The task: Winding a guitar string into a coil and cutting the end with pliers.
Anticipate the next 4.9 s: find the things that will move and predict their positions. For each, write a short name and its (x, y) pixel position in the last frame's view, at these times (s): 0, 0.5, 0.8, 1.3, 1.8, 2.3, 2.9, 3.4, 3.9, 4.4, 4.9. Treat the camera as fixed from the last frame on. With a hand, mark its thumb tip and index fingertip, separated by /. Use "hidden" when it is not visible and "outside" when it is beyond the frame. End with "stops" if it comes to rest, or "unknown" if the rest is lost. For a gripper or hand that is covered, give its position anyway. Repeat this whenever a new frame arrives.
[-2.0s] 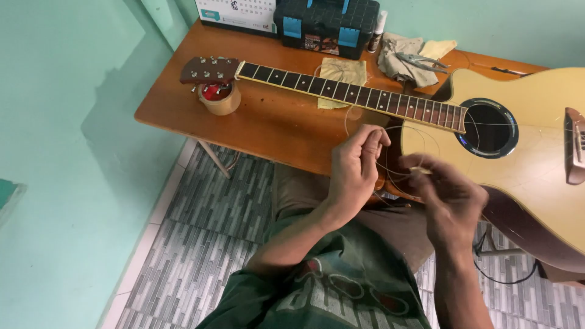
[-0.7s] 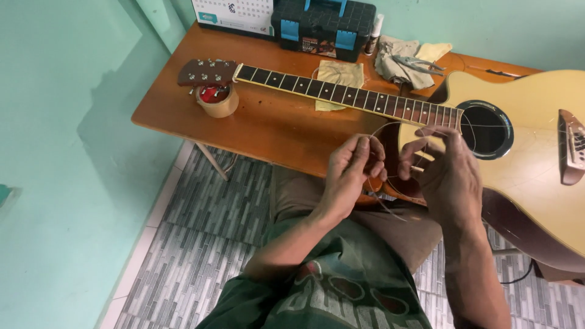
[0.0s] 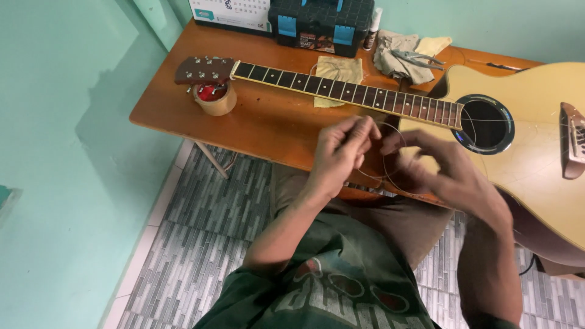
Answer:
coiled metal guitar string: (379, 154) (368, 156) (366, 163) (368, 161) (372, 164) (384, 172) (382, 169) (386, 170) (387, 168) (383, 172) (385, 175)
left hand: (368, 127)/(377, 138) (365, 129)/(371, 128) (380, 141)/(374, 147) (343, 121)/(356, 111) (356, 123)/(370, 121) (368, 130)/(385, 131) (365, 130)/(377, 132) (368, 131)/(382, 131) (367, 129)/(387, 122) (365, 128)/(381, 124) (375, 133)/(393, 163)
right hand: (399, 160)/(383, 150) (418, 198)/(417, 144) (409, 200)/(401, 157) (424, 163)/(412, 143) (385, 169)/(385, 162) (392, 159)/(398, 150) (411, 151)/(403, 143) (418, 158)/(397, 147) (407, 159)/(416, 137) (411, 161)/(394, 162) (413, 152)/(400, 142)

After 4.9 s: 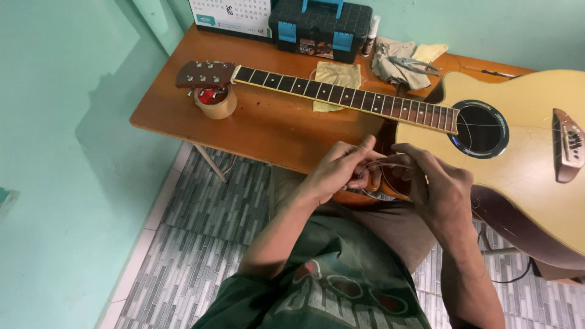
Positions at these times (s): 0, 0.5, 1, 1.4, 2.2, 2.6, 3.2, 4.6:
left hand: (374, 136)/(391, 166) (379, 157)/(383, 162) (375, 157)/(379, 151) (368, 156)/(370, 150) (372, 157)/(381, 160) (352, 135)/(361, 135) (380, 159)/(387, 142) (382, 162)/(400, 163)
right hand: (410, 155)/(397, 146) (387, 178)/(384, 146) (415, 172)/(388, 159) (434, 143)/(415, 129) (405, 151)/(400, 160) (396, 151)/(383, 154) (402, 149)/(391, 146) (387, 164)/(386, 160)

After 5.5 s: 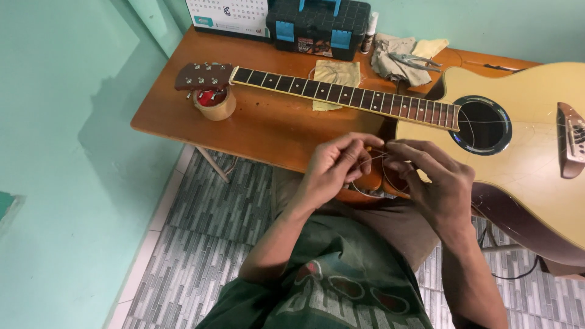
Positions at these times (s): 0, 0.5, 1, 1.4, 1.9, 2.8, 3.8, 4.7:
coiled metal guitar string: (378, 175) (379, 178) (391, 187) (388, 184) (387, 181) (385, 181) (378, 175) (373, 161)
left hand: (361, 141)/(379, 141) (376, 152)/(382, 148) (374, 166)/(380, 162) (374, 164)/(379, 160) (372, 161)/(376, 154) (372, 171)/(374, 164) (365, 164)/(371, 156) (357, 168)/(363, 143)
right hand: (389, 156)/(387, 146) (385, 157)/(383, 153) (401, 152)/(387, 165) (403, 150)/(385, 160) (410, 152)/(387, 159) (391, 164)/(380, 168) (411, 151)/(406, 134) (414, 132)/(416, 118)

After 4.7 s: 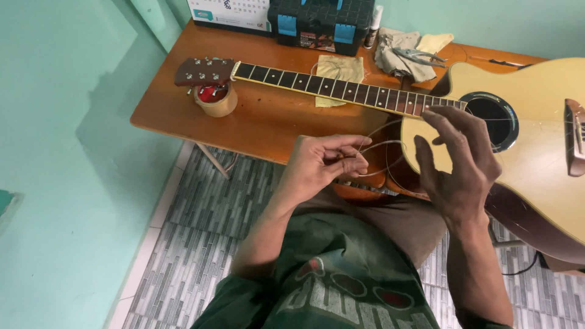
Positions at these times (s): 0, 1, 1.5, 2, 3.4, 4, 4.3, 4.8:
coiled metal guitar string: (379, 158) (382, 169) (373, 163) (370, 163) (371, 138) (384, 180) (378, 179) (369, 193)
left hand: (363, 165)/(370, 140) (357, 142)/(373, 170) (371, 147)/(366, 149) (363, 135)/(355, 137) (352, 128)/(365, 119) (386, 169)/(385, 168) (377, 159)/(390, 161) (367, 173)/(355, 192)
right hand: (422, 128)/(426, 115) (401, 166)/(396, 162) (410, 171)/(393, 158) (406, 166)/(395, 182) (382, 181)/(374, 203) (397, 166)/(383, 177) (383, 174)/(379, 170) (409, 161)/(407, 162)

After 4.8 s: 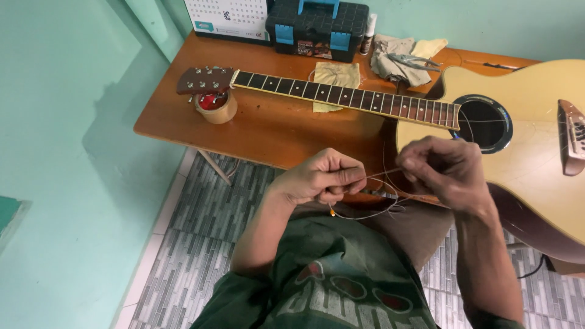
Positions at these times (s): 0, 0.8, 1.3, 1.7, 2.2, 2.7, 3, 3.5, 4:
coiled metal guitar string: (365, 196) (343, 174) (375, 159) (388, 162) (376, 151) (362, 155) (366, 171) (382, 169) (394, 187)
left hand: (362, 176)/(351, 195) (342, 146)/(345, 162) (341, 135)/(360, 135) (396, 148)/(395, 136) (369, 130)/(372, 124) (336, 116)/(341, 125) (364, 129)/(361, 136) (392, 163)/(393, 148) (390, 175)/(388, 167)
right hand: (404, 163)/(402, 164) (429, 153)/(424, 154) (379, 155)/(371, 135) (388, 152)/(396, 150) (394, 164)/(392, 128) (379, 192)/(374, 149) (392, 168)/(379, 191) (390, 160)/(388, 140) (398, 161)/(390, 174)

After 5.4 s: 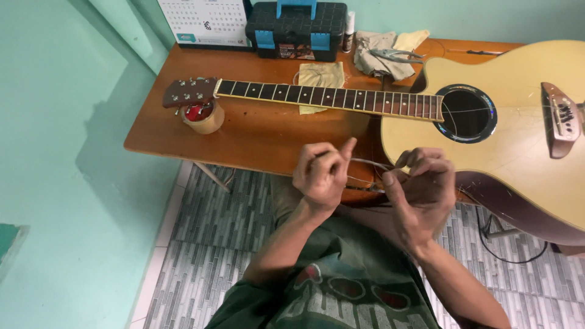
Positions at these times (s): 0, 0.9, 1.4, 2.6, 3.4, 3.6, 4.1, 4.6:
coiled metal guitar string: (366, 174) (356, 168) (357, 150) (363, 174) (368, 177) (362, 175) (365, 184) (369, 189)
left hand: (346, 145)/(345, 156) (353, 147)/(355, 147) (346, 135)/(358, 137) (351, 145)/(355, 141) (374, 158)/(369, 151) (365, 155)/(370, 155) (373, 157)/(377, 154) (368, 153)/(374, 156)
right hand: (385, 173)/(409, 170) (386, 156)/(390, 152) (376, 156)/(385, 139) (410, 165)/(402, 160) (369, 162)/(371, 156) (379, 157)/(387, 151) (380, 160)/(388, 157) (380, 161)/(387, 145)

